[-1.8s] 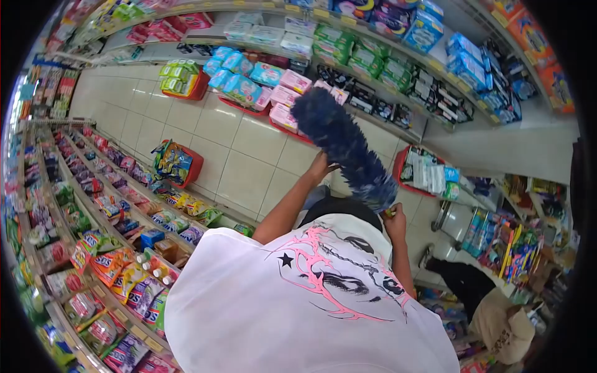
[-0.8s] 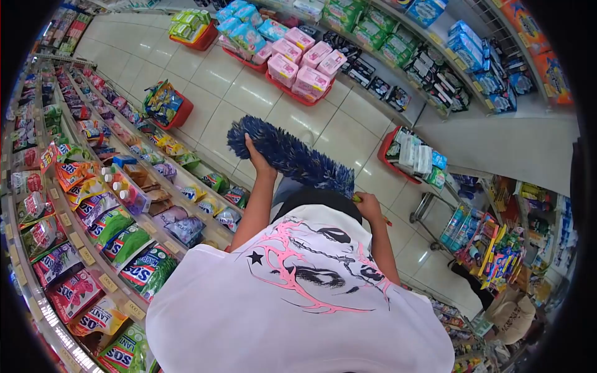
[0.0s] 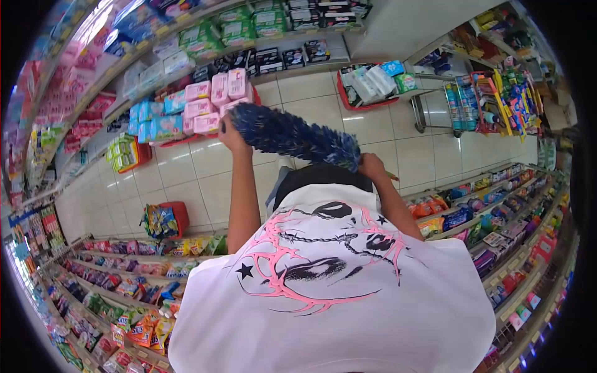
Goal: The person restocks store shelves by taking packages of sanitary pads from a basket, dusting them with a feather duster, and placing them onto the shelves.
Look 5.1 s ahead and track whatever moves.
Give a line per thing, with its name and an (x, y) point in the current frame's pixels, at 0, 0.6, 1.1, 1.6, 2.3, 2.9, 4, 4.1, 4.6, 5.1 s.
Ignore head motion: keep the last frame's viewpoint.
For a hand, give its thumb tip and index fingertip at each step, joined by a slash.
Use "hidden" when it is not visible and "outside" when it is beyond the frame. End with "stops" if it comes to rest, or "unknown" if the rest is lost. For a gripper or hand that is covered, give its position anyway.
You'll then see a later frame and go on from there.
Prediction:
blue feather duster: (298, 140) (427, 144) (429, 164) (426, 155) (419, 22) outside (331, 38) (362, 18) outside (307, 80)
white and purple Healthy Skin pad pack: (380, 82) (380, 82) (381, 81) (389, 79) (399, 72) (346, 75) (262, 64) (266, 52) (314, 42) (275, 22)
left hand: (226, 113)/(230, 112) (371, 104)/(363, 112) (383, 74)/(360, 79) (389, 77)/(371, 77) (404, 83)/(374, 72) (295, 81)/(322, 67) (231, 80)/(247, 57) (227, 84)/(247, 57) (267, 59)/(296, 36) (249, 71)/(265, 49)
right hand: (359, 163)/(360, 160) (433, 187)/(432, 190) (438, 198)/(436, 204) (437, 197)/(440, 202) (425, 90)/(427, 90) (402, 66)/(402, 69) (409, 93)/(408, 81) (414, 78)/(416, 71) (404, 53)/(403, 60) (395, 125)/(392, 108)

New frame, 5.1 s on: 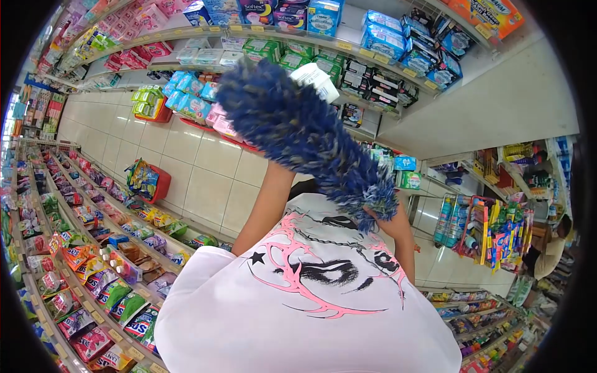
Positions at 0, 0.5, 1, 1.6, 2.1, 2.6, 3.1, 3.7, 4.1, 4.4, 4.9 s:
blue feather duster: (312, 145) (385, 121) (405, 130) (387, 145) (407, 109) (424, 124) (436, 122) (431, 113) (436, 125) (347, 183) (403, 145)
white and purple Healthy Skin pad pack: (312, 86) (294, 107) (285, 116) (318, 141) (376, 175) (392, 181) (407, 180) (381, 161) (332, 142) (320, 105) (292, 143)
left hand: (272, 115)/(294, 103) (263, 115)/(286, 101) (246, 130)/(263, 110) (317, 165)/(309, 117) (361, 209)/(391, 171) (380, 217)/(411, 194) (400, 221)/(395, 141) (367, 188)/(369, 153) (319, 177)/(316, 132) (289, 170)/(281, 135) (277, 177)/(273, 144)
right hand: (362, 214)/(369, 199) (397, 196)/(398, 198) (405, 184)/(402, 192) (430, 202)/(433, 204) (405, 166)/(398, 172) (409, 176)/(398, 174) (413, 165)/(400, 159) (400, 175)/(393, 174) (432, 198)/(430, 203) (431, 248)/(438, 230) (431, 195)/(437, 201)

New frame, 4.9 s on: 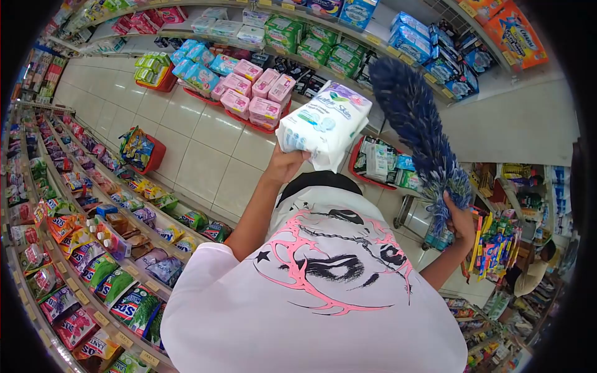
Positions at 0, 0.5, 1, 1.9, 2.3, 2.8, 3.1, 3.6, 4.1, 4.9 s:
blue feather duster: (424, 145) (392, 138) (420, 90) (411, 87) (350, 126) (317, 55) (278, 59) (231, 75) (239, 65) (242, 60)
white and purple Healthy Skin pad pack: (325, 124) (308, 119) (317, 114) (236, 103) (242, 77) (241, 62) (226, 69) (234, 60) (248, 39) (250, 29)
left hand: (304, 156)/(304, 121) (298, 140)/(297, 115) (279, 114)/(320, 119) (215, 98)/(220, 98) (221, 71)/(222, 73) (216, 53)/(222, 55) (202, 57)/(208, 59) (213, 47)/(214, 46) (232, 41)/(229, 31) (238, 22)/(235, 19)
right hand: (445, 195)/(448, 202) (429, 196)/(432, 202) (371, 145)/(376, 137) (385, 99)/(379, 98) (368, 130)/(368, 129) (354, 70)/(350, 62) (300, 47)/(311, 28) (234, 50)/(244, 55) (246, 40)/(255, 35) (254, 34)/(263, 31)

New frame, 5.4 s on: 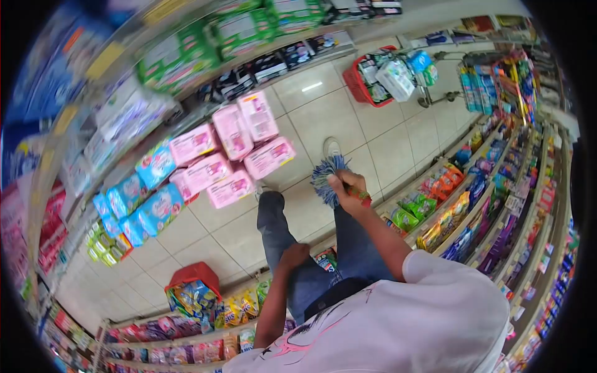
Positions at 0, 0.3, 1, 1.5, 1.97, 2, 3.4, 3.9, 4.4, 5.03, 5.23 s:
blue feather duster: (331, 179) (393, 152) (407, 119) (407, 123) (433, 145) (437, 145) (456, 243) (524, 241) hidden (409, 229) (477, 204)
white and green Healthy Skin pad pack: (396, 80) (396, 80) (397, 81) (403, 83) (412, 112) (411, 118) (375, 317) (384, 318) (393, 330) (360, 329) (368, 331)
left hand: (305, 247)/(304, 249) (300, 213)/(301, 210) (399, 71)/(375, 74) (405, 86)/(393, 81) (399, 111)/(403, 100) (398, 117)/(403, 103) (347, 345)/(370, 309) (357, 343)/(374, 314) (369, 359)/(380, 324) (334, 348)/(339, 323) (346, 355)/(351, 325)
right hand: (329, 180)/(336, 187) (417, 136)/(412, 142) (419, 93)/(414, 98) (416, 99)/(413, 98) (423, 146)/(429, 135) (426, 151)/(430, 140) (498, 231)/(481, 217) (514, 264)/(519, 252) (522, 297)/(519, 278) (497, 232)/(500, 223) (507, 235)/(506, 227)

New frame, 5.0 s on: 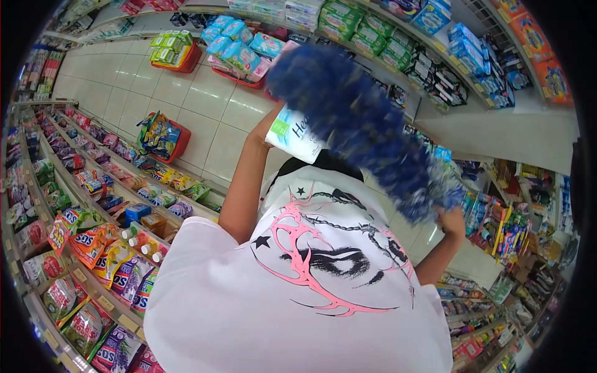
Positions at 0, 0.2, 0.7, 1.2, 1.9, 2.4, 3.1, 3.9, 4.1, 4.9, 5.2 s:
blue feather duster: (368, 131) (417, 118) (370, 128) (405, 121) (385, 122) (347, 149) (434, 99) (460, 124) (337, 165) (415, 124) (340, 150)
white and green Healthy Skin pad pack: (298, 131) (314, 110) (305, 126) (315, 110) (314, 121) (334, 76) (370, 118) (330, 97) (337, 74) (313, 96) (340, 71)
left hand: (287, 98)/(304, 97) (294, 96)/(311, 96) (294, 93)/(323, 94) (283, 95)/(312, 89) (288, 101)/(317, 96) (295, 106)/(317, 94) (343, 110)/(359, 99) (302, 86)/(334, 84) (293, 84)/(327, 81) (283, 94)/(314, 88) (282, 95)/(314, 92)
right hand: (432, 210)/(437, 210) (440, 191)/(441, 196) (430, 206)/(434, 208) (441, 210)/(438, 204) (427, 204)/(432, 203) (420, 214)/(428, 213) (412, 144)/(410, 146) (447, 208)/(449, 194) (423, 224)/(428, 208) (434, 201)/(439, 199) (420, 212)/(428, 196)

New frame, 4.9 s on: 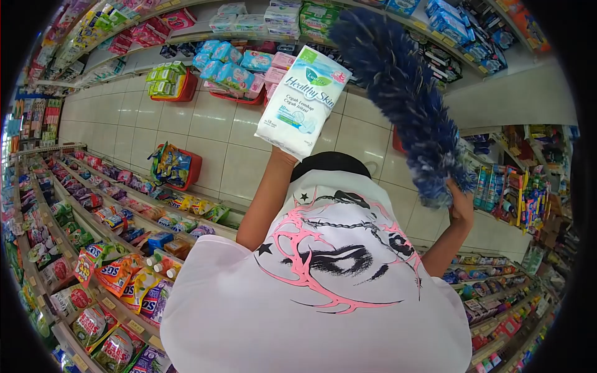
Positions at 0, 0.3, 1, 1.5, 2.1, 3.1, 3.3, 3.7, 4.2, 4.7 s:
blue feather duster: (410, 107) (342, 149) (407, 82) (387, 80) (382, 138) (410, 72) (387, 86) (411, 127) (410, 67) (379, 35)
white and green Healthy Skin pad pack: (304, 102) (325, 72) (355, 110) (345, 126) (313, 117) (369, 113) (361, 124) (334, 62) (353, 83) (331, 43)
left hand: (275, 105)/(303, 93) (275, 106)/(304, 98) (362, 126)/(338, 74) (328, 101)/(352, 105) (297, 89)/(321, 88) (358, 95)/(373, 100) (338, 90)/(344, 85) (325, 93)/(336, 83) (331, 86)/(343, 70) (314, 66)/(310, 39)
right hand: (445, 182)/(450, 178) (432, 195)/(438, 177) (412, 130)/(407, 133) (401, 148)/(405, 141) (446, 202)/(452, 188) (425, 134)/(427, 129) (459, 166)/(459, 156) (472, 159)/(470, 145) (437, 120)/(431, 111) (380, 76)/(375, 75)

